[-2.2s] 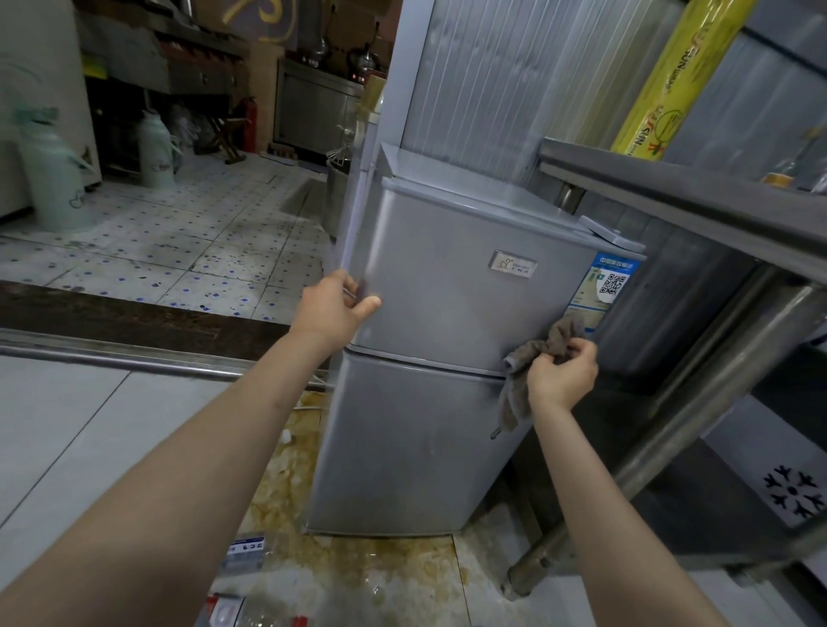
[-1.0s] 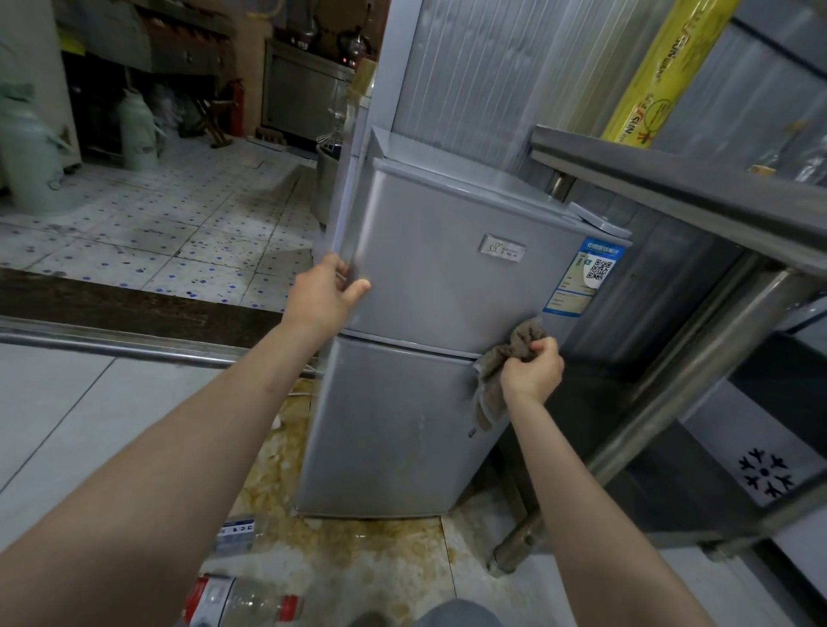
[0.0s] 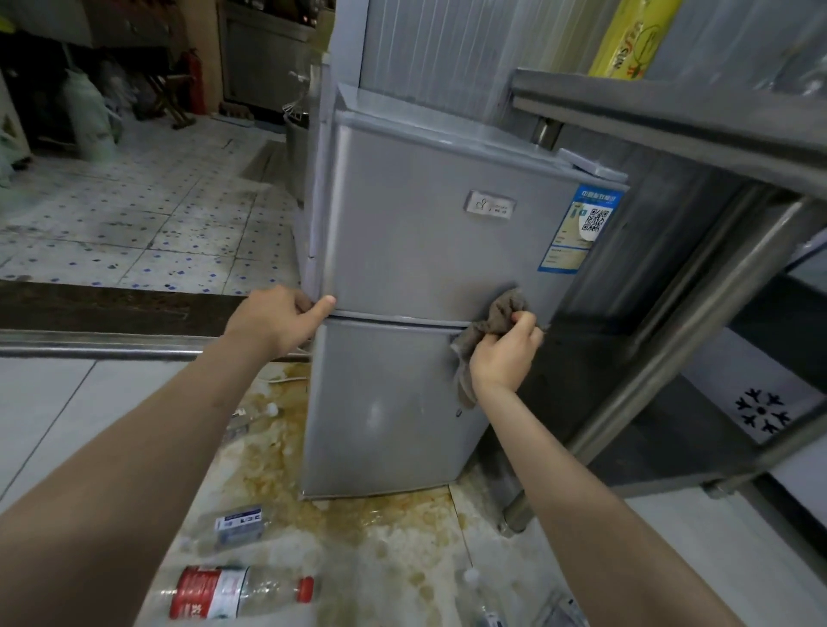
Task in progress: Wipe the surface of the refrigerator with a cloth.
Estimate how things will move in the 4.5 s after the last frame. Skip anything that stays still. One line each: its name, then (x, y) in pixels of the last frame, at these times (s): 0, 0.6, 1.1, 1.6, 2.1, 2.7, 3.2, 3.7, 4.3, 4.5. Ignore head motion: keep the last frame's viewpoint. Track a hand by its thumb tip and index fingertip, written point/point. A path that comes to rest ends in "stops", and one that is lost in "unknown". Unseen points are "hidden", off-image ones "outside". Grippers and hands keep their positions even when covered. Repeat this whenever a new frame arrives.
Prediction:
gray-brown cloth: (482, 336) (442, 361) (429, 363) (409, 364) (349, 362) (338, 433) (390, 386) (392, 384) (408, 386) (409, 397)
left hand: (332, 291)/(313, 321) (308, 330)/(308, 339) (296, 375)/(310, 373) (281, 396)/(292, 394) (261, 404)/(275, 398) (258, 408)/(267, 402) (309, 388)/(307, 376) (322, 373)/(311, 374) stops
right hand: (497, 330)/(504, 319) (462, 355)/(465, 343) (439, 371)/(445, 346) (415, 382)/(414, 353) (360, 379)/(348, 351) (349, 451)/(335, 432) (405, 386)/(405, 359) (406, 385)/(406, 363) (426, 382)/(432, 359) (425, 396)/(429, 372)

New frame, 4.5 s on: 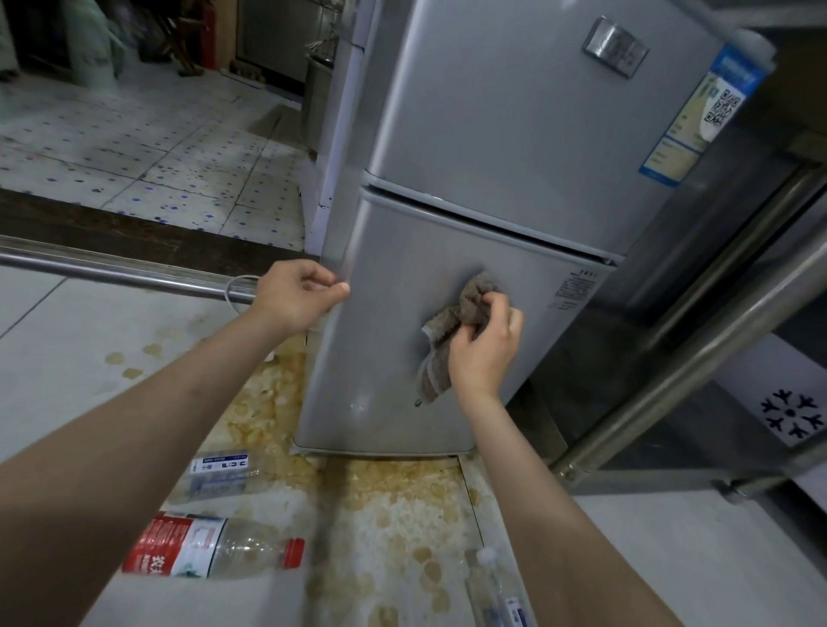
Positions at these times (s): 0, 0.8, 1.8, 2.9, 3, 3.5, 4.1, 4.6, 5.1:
gray-brown cloth: (450, 328) (480, 312) (517, 320) (519, 345) (515, 349) (486, 368) (443, 368) (418, 371) (394, 374)
right hand: (470, 328)/(478, 300) (512, 304)/(522, 290) (547, 310)/(557, 297) (549, 338)/(557, 327) (544, 342)/(550, 334) (510, 365)/(514, 354) (452, 377)/(451, 366) (431, 397)/(419, 372) (407, 392)/(396, 374)

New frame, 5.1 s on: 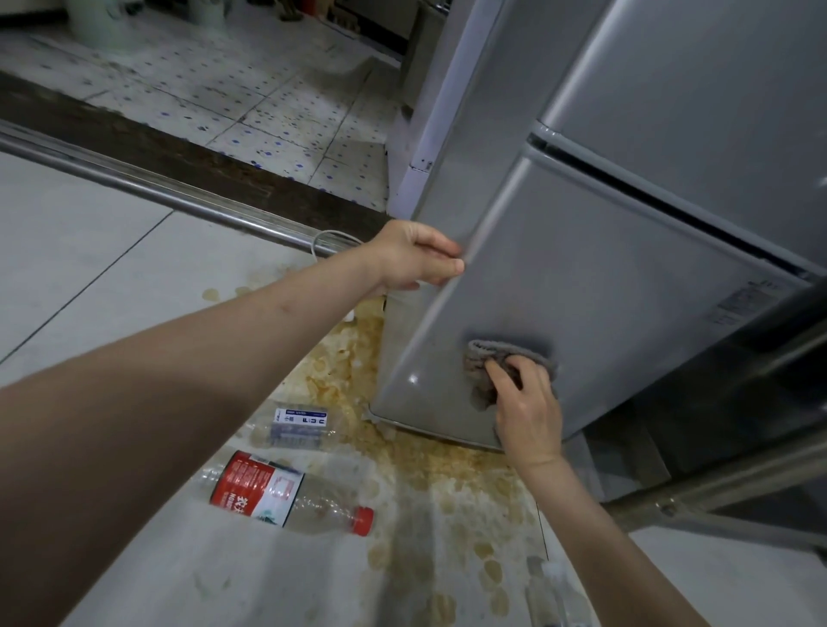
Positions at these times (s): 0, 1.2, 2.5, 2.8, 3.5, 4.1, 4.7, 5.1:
gray-brown cloth: (494, 362) (421, 352) (409, 419) (396, 412) (392, 417) (392, 408) (397, 435) (412, 428)
left hand: (465, 271)/(460, 257) (400, 269)/(399, 254) (455, 291)/(443, 286) stops
right hand: (506, 385)/(494, 362) (433, 364)/(425, 346) (428, 408)/(439, 404) (409, 407)/(428, 407) (406, 412)/(434, 407) (409, 404)/(433, 395) (415, 423)/(434, 417) (427, 417)/(445, 415)

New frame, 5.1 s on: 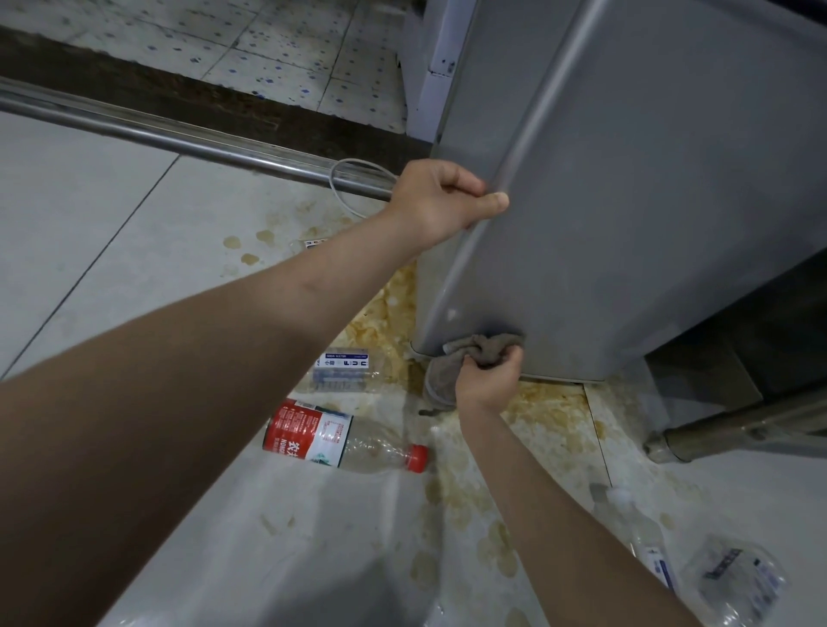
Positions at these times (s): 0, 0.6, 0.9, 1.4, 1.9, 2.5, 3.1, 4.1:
gray-brown cloth: (459, 363) (452, 364) (450, 361) (462, 371) (498, 370) (503, 367) stops
left hand: (506, 202)/(485, 196) (503, 200)/(484, 197) (503, 199)/(484, 195) (503, 199)/(485, 194) (502, 199)/(484, 194) (500, 196)/(483, 199) (501, 196)/(483, 202) (473, 244)/(459, 235)
right hand: (474, 351)/(493, 348) (483, 341)/(489, 349) (482, 338)/(477, 340) (461, 361)/(475, 357) (494, 371)/(506, 359) (492, 371)/(505, 359) (494, 371)/(506, 358) (500, 372)/(510, 362)

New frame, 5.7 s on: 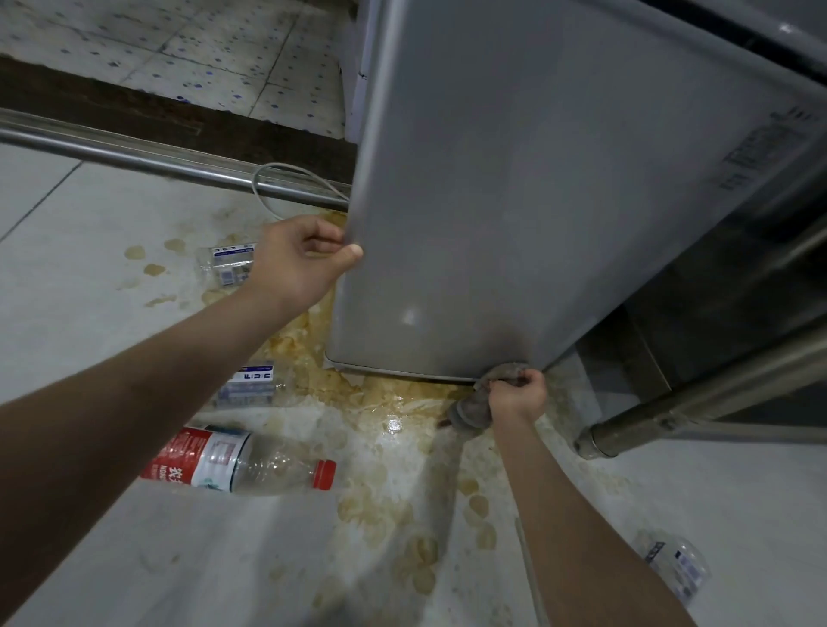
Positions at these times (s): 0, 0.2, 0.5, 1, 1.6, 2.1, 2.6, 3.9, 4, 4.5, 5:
gray-brown cloth: (482, 397) (496, 396) (512, 396) (464, 371) (384, 353) (459, 371) (525, 379) (441, 339) (452, 341) (542, 350) (515, 333)
right hand: (494, 378)/(512, 369) (524, 373)/(528, 367) (546, 379)/(541, 377) (467, 357)/(490, 347) (389, 347)/(402, 335) (475, 363)/(482, 349) (553, 368)/(555, 357) (449, 337)/(456, 317) (465, 337)/(473, 318) (563, 340)/(575, 322) (523, 329)/(537, 312)

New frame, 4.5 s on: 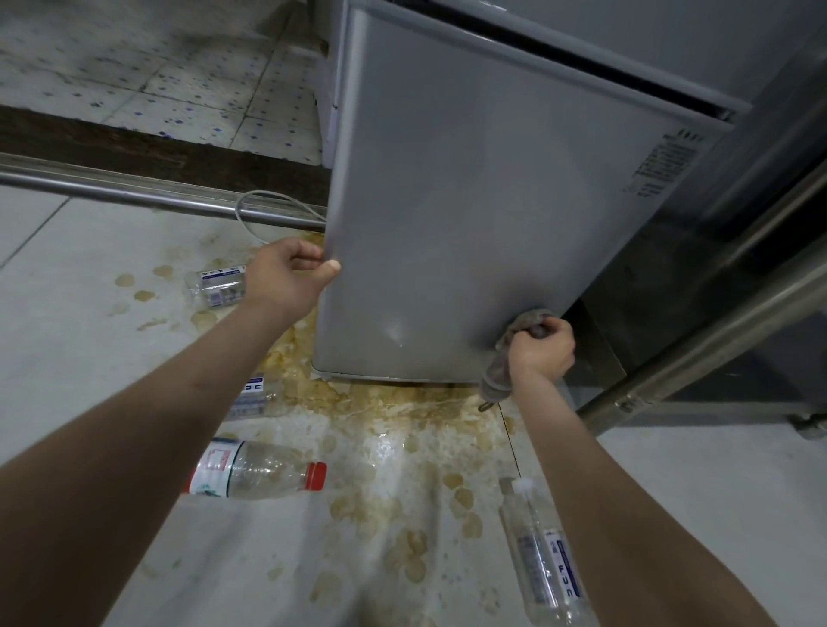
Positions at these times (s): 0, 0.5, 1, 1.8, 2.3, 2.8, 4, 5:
gray-brown cloth: (510, 346) (483, 332) (436, 345) (510, 217) hidden hidden hidden outside
left hand: (334, 257)/(322, 253) (334, 257)/(322, 252) (333, 269)/(324, 257) outside unknown
right hand: (527, 336)/(537, 319) (490, 328)/(502, 312) (441, 334)/(444, 314) (519, 168)/(529, 152) unknown

